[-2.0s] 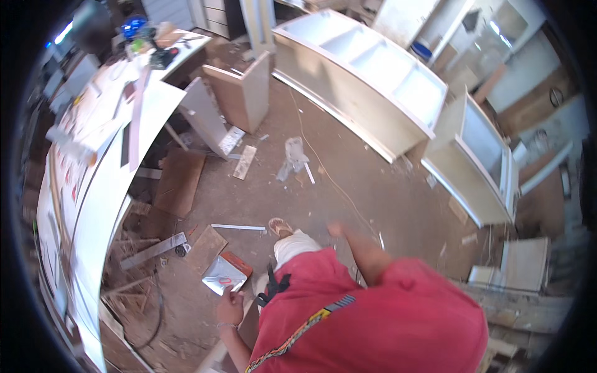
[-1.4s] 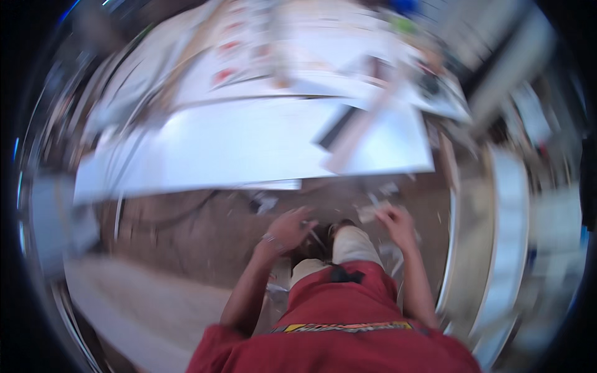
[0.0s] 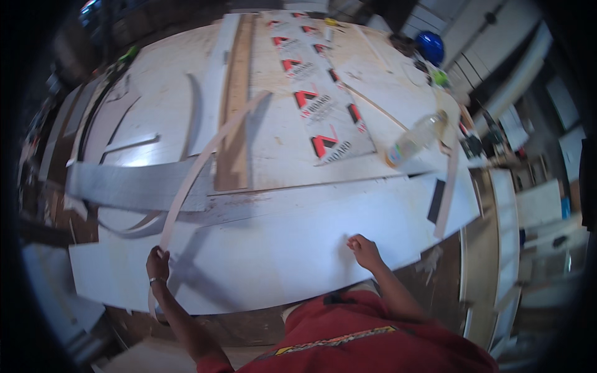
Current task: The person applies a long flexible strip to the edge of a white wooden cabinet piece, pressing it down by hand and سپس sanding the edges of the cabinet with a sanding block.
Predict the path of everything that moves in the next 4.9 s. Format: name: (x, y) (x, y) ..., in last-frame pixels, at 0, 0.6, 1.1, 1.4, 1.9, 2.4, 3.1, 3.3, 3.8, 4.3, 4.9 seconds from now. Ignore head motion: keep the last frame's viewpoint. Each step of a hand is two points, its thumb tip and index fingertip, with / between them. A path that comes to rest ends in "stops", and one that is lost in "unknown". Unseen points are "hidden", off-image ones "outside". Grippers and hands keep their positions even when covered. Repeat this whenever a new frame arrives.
narrow laminate edging strip: (194, 173) (213, 199) (317, 231) (352, 136) (340, 122) (318, 144) stops
wide dark laminate sheet: (140, 186) (140, 186) (140, 186) (140, 186) (140, 186) (142, 190) (151, 216) (155, 215) (158, 189) (161, 97) (175, 144)
long pale laminate strip with dark backing: hidden hidden hidden hidden hidden hidden hidden hidden (148, 222) (118, 197) (71, 271)
left hand: (169, 254)/(158, 247) (233, 239)/(224, 232) (348, 60)/(337, 29) (333, 63)/(298, 50) (214, 206)/(219, 205) (213, 214)/(217, 209) (227, 271)/(232, 267) (232, 275)/(236, 272) (229, 285)/(232, 276) (135, 313)/(143, 306) unknown
right hand: (355, 242)/(352, 240) (314, 253)/(312, 240) (308, 278)/(304, 260) (352, 188)/(344, 171) (341, 149)/(353, 131) (255, 230)/(260, 223) (233, 256)/(235, 259) (237, 260)/(239, 263) (232, 228)/(229, 223) (280, 32)/(277, 31) (357, 125)/(362, 125)

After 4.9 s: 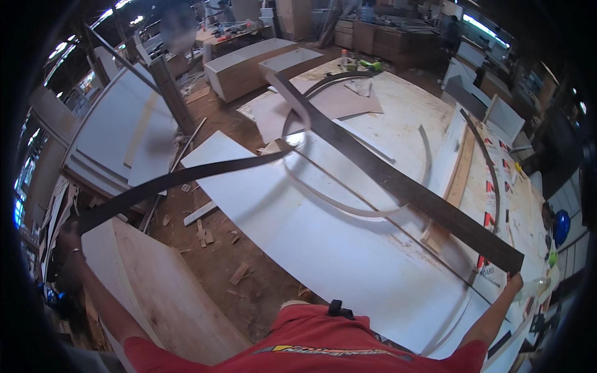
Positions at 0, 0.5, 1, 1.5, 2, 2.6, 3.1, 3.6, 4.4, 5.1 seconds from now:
wide dark laminate sheet: (382, 173) (431, 188) (431, 188) (431, 188) (431, 188) (431, 188) hidden hidden hidden hidden
long pale laminate strip with dark backing: (229, 166) (270, 150) (404, 110) (396, 351) outside outside hidden hidden hidden hidden
right hand: (518, 266)/(518, 268) (406, 240)/(426, 216) (392, 110)/(409, 107) (472, 364)/(468, 357) outside unknown

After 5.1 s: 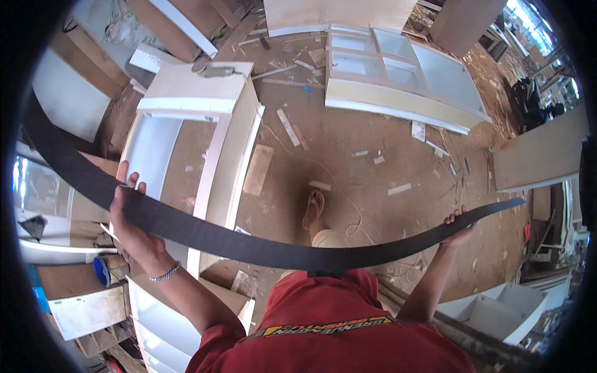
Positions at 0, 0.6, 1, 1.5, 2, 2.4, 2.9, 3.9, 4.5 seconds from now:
long pale laminate strip with dark backing: (289, 256) (317, 32) outside outside outside outside outside outside outside
left hand: (112, 189)/(117, 170) (199, 8)/(201, 12) outside outside outside outside outside outside (455, 33)/(457, 39)
right hand: (477, 218)/(463, 206) (456, 62)/(448, 70) (413, 13)/(410, 20) outside outside outside outside outside/(417, 6) outside

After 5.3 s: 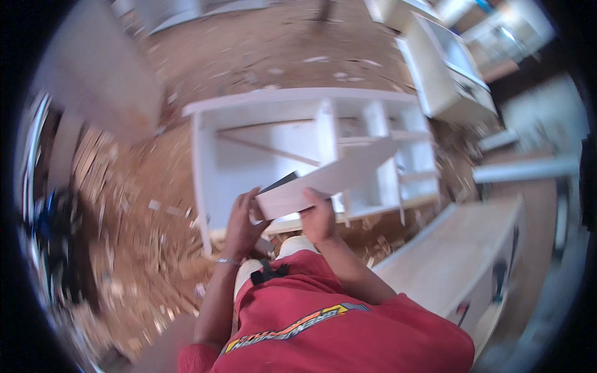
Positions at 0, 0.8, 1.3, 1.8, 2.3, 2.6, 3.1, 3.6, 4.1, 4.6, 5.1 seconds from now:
long pale laminate strip with dark backing: (280, 200) (188, 177) (229, 236) (250, 246) (275, 222) (283, 224) stops
left hand: (273, 220)/(258, 190) (204, 204)/(190, 185) (219, 249)/(216, 229) (242, 258)/(242, 239) (317, 229)/(323, 211) (327, 227)/(330, 211) stops
right hand: (308, 190)/(308, 179) (308, 268)/(329, 248) (299, 240)/(308, 240) (329, 234)/(329, 234) (332, 219)/(329, 220) (340, 220)/(334, 221) (340, 220)/(333, 222) (342, 220)/(335, 223) stops

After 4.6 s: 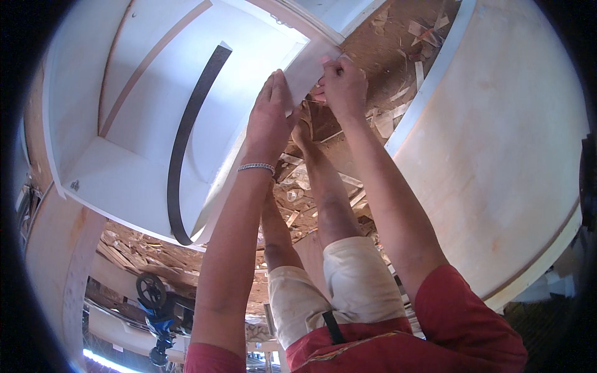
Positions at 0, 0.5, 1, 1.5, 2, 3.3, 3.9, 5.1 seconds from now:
long pale laminate strip with dark backing: (207, 214) (208, 214) (203, 221) (201, 226) (200, 224) (207, 229) (205, 231) (202, 295)
left hand: (294, 106)/(280, 70) (291, 104)/(279, 69) (294, 103)/(279, 70) (290, 104)/(278, 69) (291, 105)/(277, 69) (263, 149)/(245, 124) (265, 147)/(246, 123) (186, 349)/(161, 314)
right hand: (323, 59)/(323, 71) (324, 55)/(323, 72) (306, 75)/(294, 58) (324, 99)/(328, 64) (311, 80)/(316, 45) (282, 109)/(265, 97) (287, 110)/(268, 98) (266, 158)/(245, 137)

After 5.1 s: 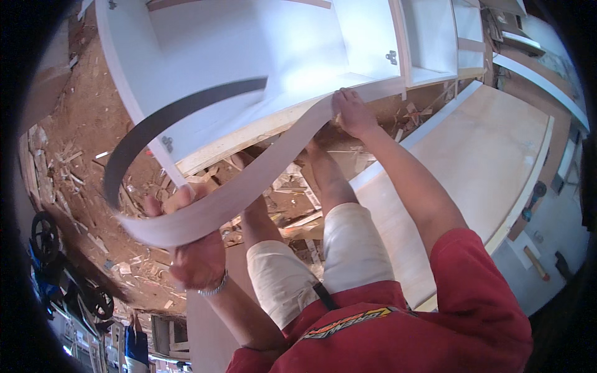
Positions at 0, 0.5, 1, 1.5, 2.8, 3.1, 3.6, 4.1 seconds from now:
long pale laminate strip with dark backing: (219, 207) (269, 188) (202, 167) (212, 155) (187, 167) (186, 166) (179, 174) (212, 154)
right hand: (341, 117)/(337, 95) (339, 113)/(335, 93) (316, 118)/(309, 100) (305, 122)/(297, 105) (201, 171)/(190, 155) (188, 165)/(192, 150) (178, 170)/(194, 156) (227, 121)/(241, 124)

